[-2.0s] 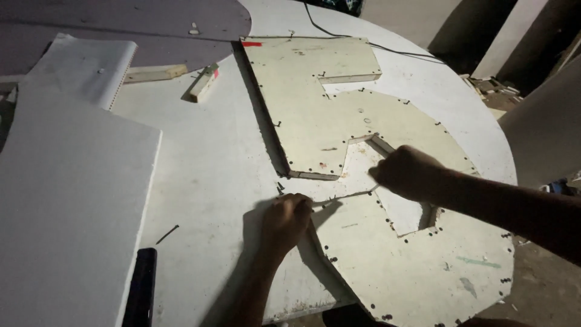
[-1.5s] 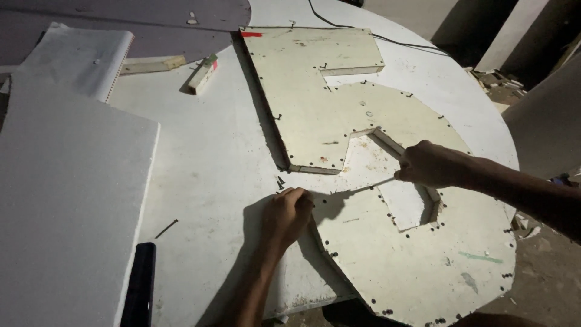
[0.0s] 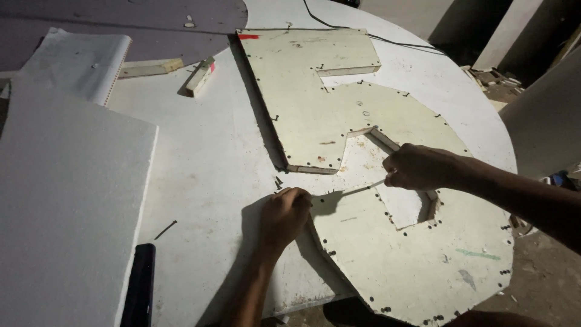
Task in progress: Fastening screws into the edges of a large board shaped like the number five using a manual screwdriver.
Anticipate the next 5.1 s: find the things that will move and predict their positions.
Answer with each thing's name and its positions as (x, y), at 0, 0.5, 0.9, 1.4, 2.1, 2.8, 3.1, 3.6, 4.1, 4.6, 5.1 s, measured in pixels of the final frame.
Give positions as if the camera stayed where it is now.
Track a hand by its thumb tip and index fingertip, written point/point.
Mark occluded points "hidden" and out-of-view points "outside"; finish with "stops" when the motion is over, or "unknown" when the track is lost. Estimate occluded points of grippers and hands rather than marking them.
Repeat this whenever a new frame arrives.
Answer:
red-handled screwdriver: (385, 180) (392, 175) (388, 175) (384, 179) (386, 178) (385, 153) (386, 167) (404, 160) (355, 145) (270, 136) (319, 142)
left hand: (311, 199)/(311, 200) (314, 201)/(310, 202) (309, 197)/(306, 200) (310, 197)/(305, 198) (325, 200)/(323, 195) (400, 159)/(390, 158) (389, 161)/(391, 161) (417, 167)/(409, 157) (373, 148)/(354, 137) (269, 152)/(270, 128) (317, 144)/(315, 136)
right hand: (388, 177)/(392, 176) (388, 167)/(402, 174) (389, 168)/(409, 166) (387, 176)/(394, 173) (403, 170)/(407, 168) (400, 157)/(402, 157) (407, 157)/(393, 148) (410, 159)/(401, 155) (428, 193)/(411, 175) (450, 262)/(441, 238) (491, 257)/(486, 245)

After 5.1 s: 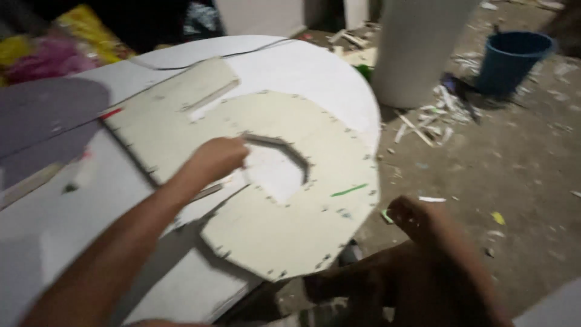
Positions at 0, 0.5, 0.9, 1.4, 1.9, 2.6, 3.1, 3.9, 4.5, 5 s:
red-handled screwdriver: (244, 163) (300, 167) (301, 168) (303, 159) (300, 162) (299, 169) (303, 165) (301, 166) (296, 165) (303, 163)
left hand: (242, 165)/(240, 160) (296, 159)/(301, 157) (312, 152)/(302, 150) (318, 159)/(295, 158) (305, 153)/(305, 142) (306, 152)/(288, 152) (305, 154)/(310, 152) (306, 157)/(306, 155) (288, 157)/(291, 156) (294, 156)/(311, 160)
right hand: (392, 218)/(389, 209) (426, 228)/(428, 227) (427, 240)/(431, 244) (447, 256)/(446, 251) (451, 255)/(448, 247) (451, 255)/(449, 255) (453, 256)/(451, 257) (453, 256)/(450, 254) (452, 257)/(450, 261) (449, 257)/(447, 258)

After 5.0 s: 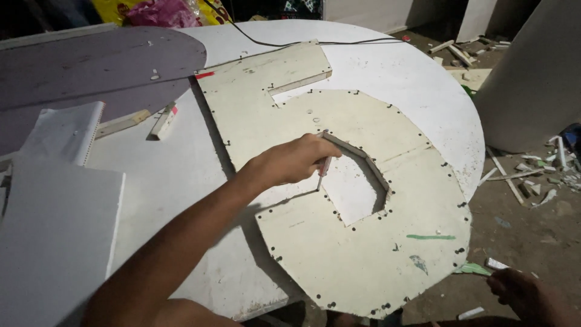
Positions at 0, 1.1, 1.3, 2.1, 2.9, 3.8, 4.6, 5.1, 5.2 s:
left hand: (313, 160)/(333, 165) (321, 158)/(321, 166) (336, 157)/(321, 156) (336, 163)/(324, 160) (336, 171)/(332, 164) (344, 177)/(334, 175) (339, 177)/(333, 151) (341, 178)/(334, 161) (343, 175)/(341, 160)
right hand: (491, 283)/(489, 282) (489, 280)/(486, 279) (492, 279)/(489, 279) (518, 276)/(520, 281) (508, 267)/(511, 269) (343, 167)/(350, 171) (327, 169)/(324, 160) (329, 159)/(333, 155) (330, 166)/(327, 161)

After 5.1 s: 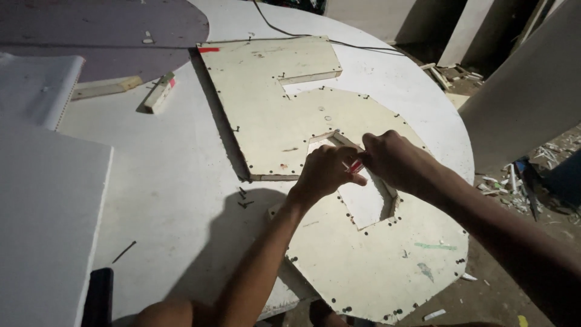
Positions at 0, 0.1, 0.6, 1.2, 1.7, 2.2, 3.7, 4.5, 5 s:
red-handled screwdriver: (355, 167) (356, 167) (359, 167) (364, 186) (368, 193) (368, 191) (371, 194) (402, 196) (410, 206)
left hand: (366, 184)/(359, 165) (369, 181)/(366, 165) (370, 181)/(364, 162) (380, 194)/(376, 181) (379, 206)/(372, 195) (378, 204)/(372, 193) (383, 202)/(379, 193) (348, 237)/(352, 226) (355, 220)/(355, 222)
right hand: (363, 163)/(366, 159) (364, 171)/(360, 165) (367, 168)/(361, 157) (374, 180)/(372, 171) (373, 193)/(375, 181) (375, 193)/(374, 179) (379, 197)/(377, 181) (414, 186)/(417, 184) (421, 200)/(421, 194)

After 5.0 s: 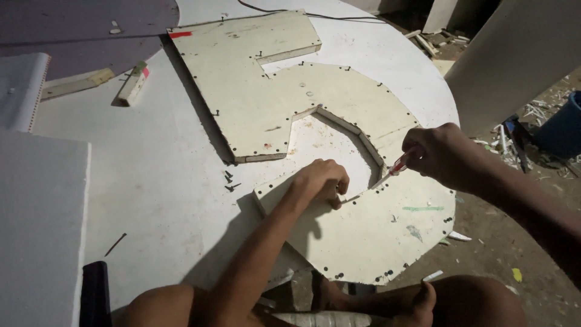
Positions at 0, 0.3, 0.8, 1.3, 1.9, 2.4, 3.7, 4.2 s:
red-handled screwdriver: (395, 169) (391, 173) (383, 185) (382, 186) (381, 188) (378, 188) (398, 178) (401, 185)
left hand: (343, 190)/(344, 191) (340, 192)/(346, 195) (335, 170)/(340, 168) (318, 163)/(324, 160) (314, 162)/(315, 164) (315, 164)/(314, 172) (364, 184)/(364, 193) (368, 213)/(358, 198)
right hand: (404, 162)/(404, 155) (398, 164)/(399, 164) (398, 174)/(399, 178) (397, 175)/(400, 182) (400, 184)/(395, 177) (392, 183)/(395, 177) (408, 173)/(408, 173) (413, 182)/(412, 183)

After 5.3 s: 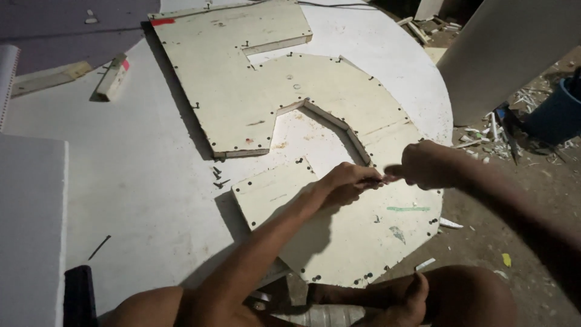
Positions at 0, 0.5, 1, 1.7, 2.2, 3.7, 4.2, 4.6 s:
red-handled screwdriver: (387, 179) (385, 182) (383, 181) (383, 184) (380, 182) (389, 172) (387, 160) (383, 172)
left hand: (378, 179)/(380, 181) (360, 186)/(356, 191) (358, 196)/(345, 195) (372, 201)/(353, 192) (373, 186)/(367, 192) (386, 177)/(396, 182) (388, 170)/(388, 169) (390, 180)/(395, 170)
right hand: (387, 172)/(411, 183) (394, 182)/(407, 179) (393, 181)/(405, 176) (394, 184)/(410, 180) (377, 177)/(399, 177) (405, 169)/(419, 172) (392, 160)/(401, 161) (391, 170)/(401, 163)

